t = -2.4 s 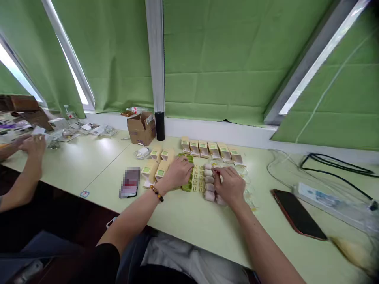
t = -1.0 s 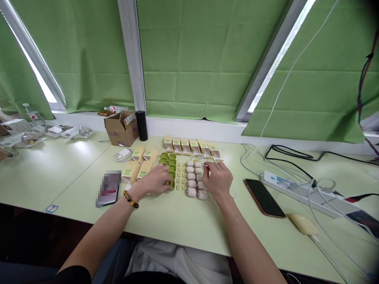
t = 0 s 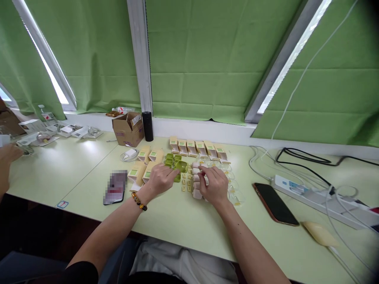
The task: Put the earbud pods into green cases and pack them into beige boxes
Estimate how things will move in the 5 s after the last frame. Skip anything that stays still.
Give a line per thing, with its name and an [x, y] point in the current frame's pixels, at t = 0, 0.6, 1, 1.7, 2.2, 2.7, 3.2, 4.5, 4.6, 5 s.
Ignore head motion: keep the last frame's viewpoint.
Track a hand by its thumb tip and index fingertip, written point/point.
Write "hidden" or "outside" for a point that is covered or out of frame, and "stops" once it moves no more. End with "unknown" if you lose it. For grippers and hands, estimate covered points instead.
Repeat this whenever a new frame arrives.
green square case: [177, 177] [187, 172] [191, 171] [189, 175] [189, 177] [186, 174] [177, 163] [177, 164] [178, 164] [181, 167]
small yellow-green insert: [189, 190] [189, 190] [189, 190] [189, 190] [189, 190] [189, 190] [189, 190] [194, 170] stops
left hand: [174, 171]/[176, 174] [179, 176]/[183, 177] [174, 170]/[180, 168] [185, 180]/[189, 168] [189, 184]/[187, 169] [189, 181]/[191, 168] [172, 161]/[176, 159] [173, 161]/[177, 160] [173, 162]/[178, 159] [176, 164]/[182, 161]
right hand: [201, 173]/[197, 169] [189, 177]/[191, 167] [193, 176]/[194, 166] [198, 171]/[191, 184] [198, 169]/[194, 189] [192, 172]/[192, 184] [194, 175]/[194, 179] [199, 169]/[201, 170] [202, 168]/[204, 169] [201, 170]/[200, 168]

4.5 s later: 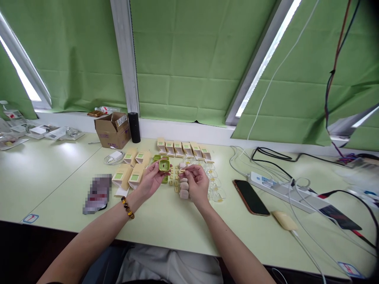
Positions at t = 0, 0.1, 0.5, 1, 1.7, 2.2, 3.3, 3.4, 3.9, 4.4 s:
green square case: [164, 166] [165, 166] [168, 169] [171, 172] [174, 177] [174, 177] [170, 170] [170, 170] [176, 175] [176, 175]
left hand: [159, 163]/[164, 162] [159, 164]/[165, 161] [162, 166]/[169, 162] [167, 170]/[172, 165] [172, 176]/[176, 169] [173, 178]/[179, 171] [168, 171]/[170, 164] [168, 171]/[169, 164] [173, 177]/[171, 170] [171, 175]/[171, 176]
right hand: [185, 170]/[187, 170] [188, 168]/[189, 170] [186, 171]/[186, 168] [181, 175]/[179, 173] [179, 177]/[176, 176] [178, 177]/[175, 178] [179, 179]/[179, 169] [176, 180]/[180, 166] [178, 179]/[177, 168] [178, 179]/[177, 170]

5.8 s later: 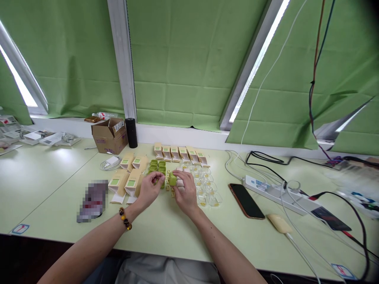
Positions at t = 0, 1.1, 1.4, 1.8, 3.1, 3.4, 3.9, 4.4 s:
left hand: [164, 176]/[164, 178] [168, 183]/[170, 173] [168, 184]/[170, 173] [168, 183]/[169, 173] [168, 182]/[169, 172] [167, 180]/[166, 176] [164, 176]/[162, 189] [170, 185]/[169, 171]

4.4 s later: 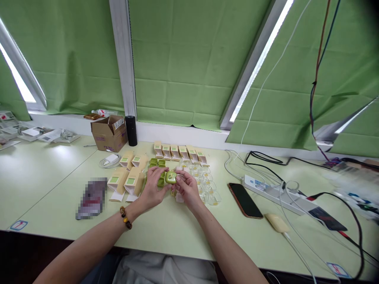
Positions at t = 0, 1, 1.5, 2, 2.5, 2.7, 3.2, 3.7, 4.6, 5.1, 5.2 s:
green square case: [171, 177] [163, 169] [158, 168] [157, 168] [156, 167] [156, 168] [156, 167] [158, 169] [162, 170] stops
pale pink earbud pod: [179, 198] [179, 198] [179, 198] [179, 196] [178, 191] [178, 174] [179, 164] [177, 169] [175, 168] [173, 170] [172, 171]
left hand: [170, 184]/[169, 170] [162, 173]/[161, 170] [154, 165]/[158, 167] [152, 165]/[156, 166] [153, 166]/[156, 166] [152, 166]/[155, 166] [153, 166]/[156, 166] [154, 167]/[158, 168] [162, 175]/[161, 163] [165, 177]/[162, 164] [166, 179]/[163, 165]
right hand: [176, 177]/[175, 173] [188, 172]/[189, 166] [187, 177]/[185, 172] [182, 200]/[180, 194] [182, 193]/[179, 190] [181, 178]/[180, 171] [183, 164]/[177, 164] [175, 172]/[178, 165] [172, 171]/[177, 165] [174, 171]/[173, 167] [172, 172]/[172, 167]

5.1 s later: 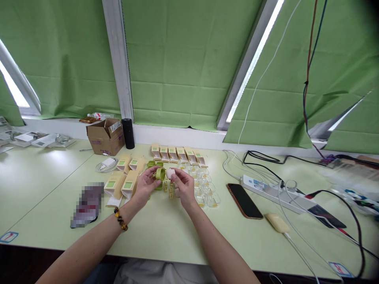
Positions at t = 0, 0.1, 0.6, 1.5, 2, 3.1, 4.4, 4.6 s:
pale pink earbud pod: [171, 173] [169, 174] [168, 177] [170, 176] [164, 175] [163, 179] stops
left hand: [162, 181]/[160, 167] [164, 182]/[161, 168] [166, 184]/[163, 170] [165, 184]/[164, 171] [163, 179]/[160, 166] [163, 178]/[167, 177] [164, 177]/[166, 171] [167, 182]/[166, 171]
right hand: [172, 174]/[170, 169] [170, 175]/[169, 170] [168, 177]/[167, 172] [167, 176]/[167, 172] [162, 178]/[163, 174] [165, 182]/[160, 173] stops

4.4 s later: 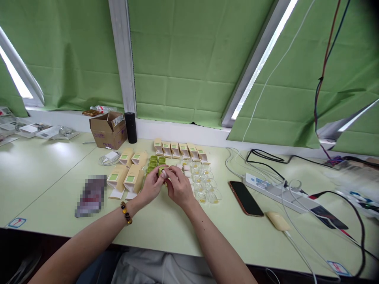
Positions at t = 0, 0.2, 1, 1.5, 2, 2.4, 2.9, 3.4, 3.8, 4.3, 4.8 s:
green square case: [160, 171] [161, 173] [160, 173] [161, 171] [163, 168] [168, 172] [169, 174] [166, 170] [164, 169] stops
pale pink earbud pod: [164, 174] [164, 173] [163, 173] [163, 173] [171, 167] [175, 173] [173, 172] [170, 172] [168, 172] [166, 168] [167, 168]
left hand: [166, 172]/[168, 166] [170, 177]/[169, 166] [166, 173]/[168, 169] [166, 173]/[168, 168] [162, 176]/[161, 162] [164, 177]/[166, 163] [171, 180]/[167, 169] [167, 174]/[164, 166] [165, 174]/[167, 166] [162, 172]/[162, 165] [162, 172]/[161, 165]
right hand: [168, 177]/[162, 167] [168, 178]/[162, 167] [166, 177]/[163, 166] [167, 177]/[164, 166] [167, 172]/[169, 168] [174, 169]/[171, 178] [176, 165]/[171, 182] [179, 165]/[172, 188] [182, 164]/[175, 179] [207, 175]/[206, 176] [206, 190]/[205, 193]

